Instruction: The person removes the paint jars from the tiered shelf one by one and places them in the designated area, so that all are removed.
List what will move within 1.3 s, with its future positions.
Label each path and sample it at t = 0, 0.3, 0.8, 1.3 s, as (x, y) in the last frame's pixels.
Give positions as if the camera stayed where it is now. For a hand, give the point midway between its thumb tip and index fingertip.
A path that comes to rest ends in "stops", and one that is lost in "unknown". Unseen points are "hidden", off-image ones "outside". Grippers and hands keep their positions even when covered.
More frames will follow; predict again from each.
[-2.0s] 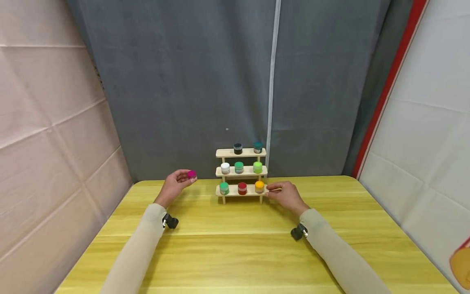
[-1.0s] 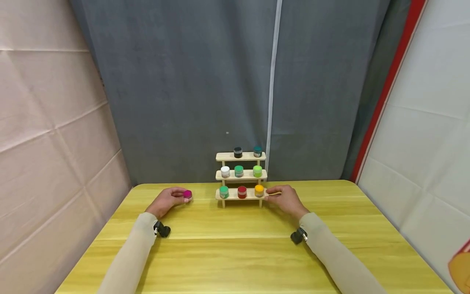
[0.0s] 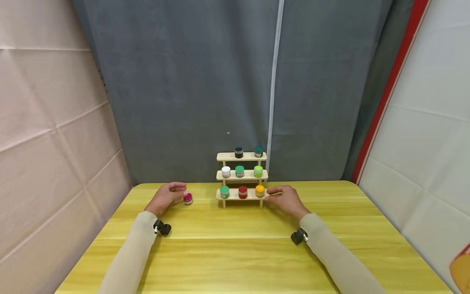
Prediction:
left hand: (184, 190) (186, 181) (198, 170) (210, 162)

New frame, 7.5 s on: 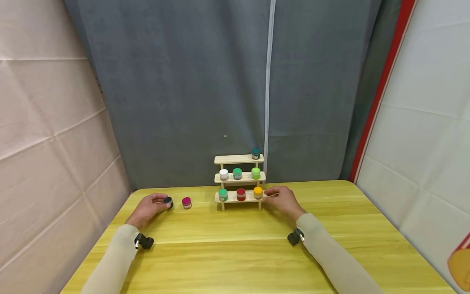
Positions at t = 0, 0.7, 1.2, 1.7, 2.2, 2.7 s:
left hand: (167, 202) (171, 205) (168, 197) (176, 186) (192, 176) (205, 166)

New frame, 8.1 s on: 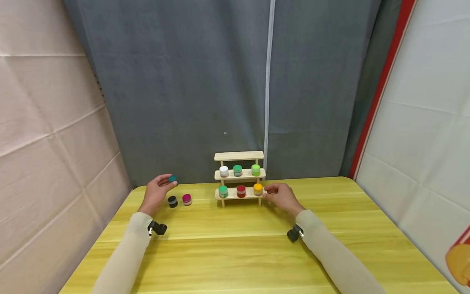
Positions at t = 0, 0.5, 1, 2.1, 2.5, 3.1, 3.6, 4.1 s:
dark teal paint jar: (173, 180) (159, 190) (155, 199) (157, 204) stops
left hand: (172, 179) (159, 189) (154, 198) (154, 198) (154, 188) (170, 178) (190, 174) (209, 171)

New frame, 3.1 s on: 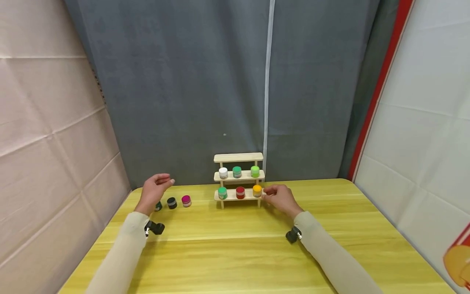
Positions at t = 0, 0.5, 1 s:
left hand: (169, 179) (189, 175) (209, 172)

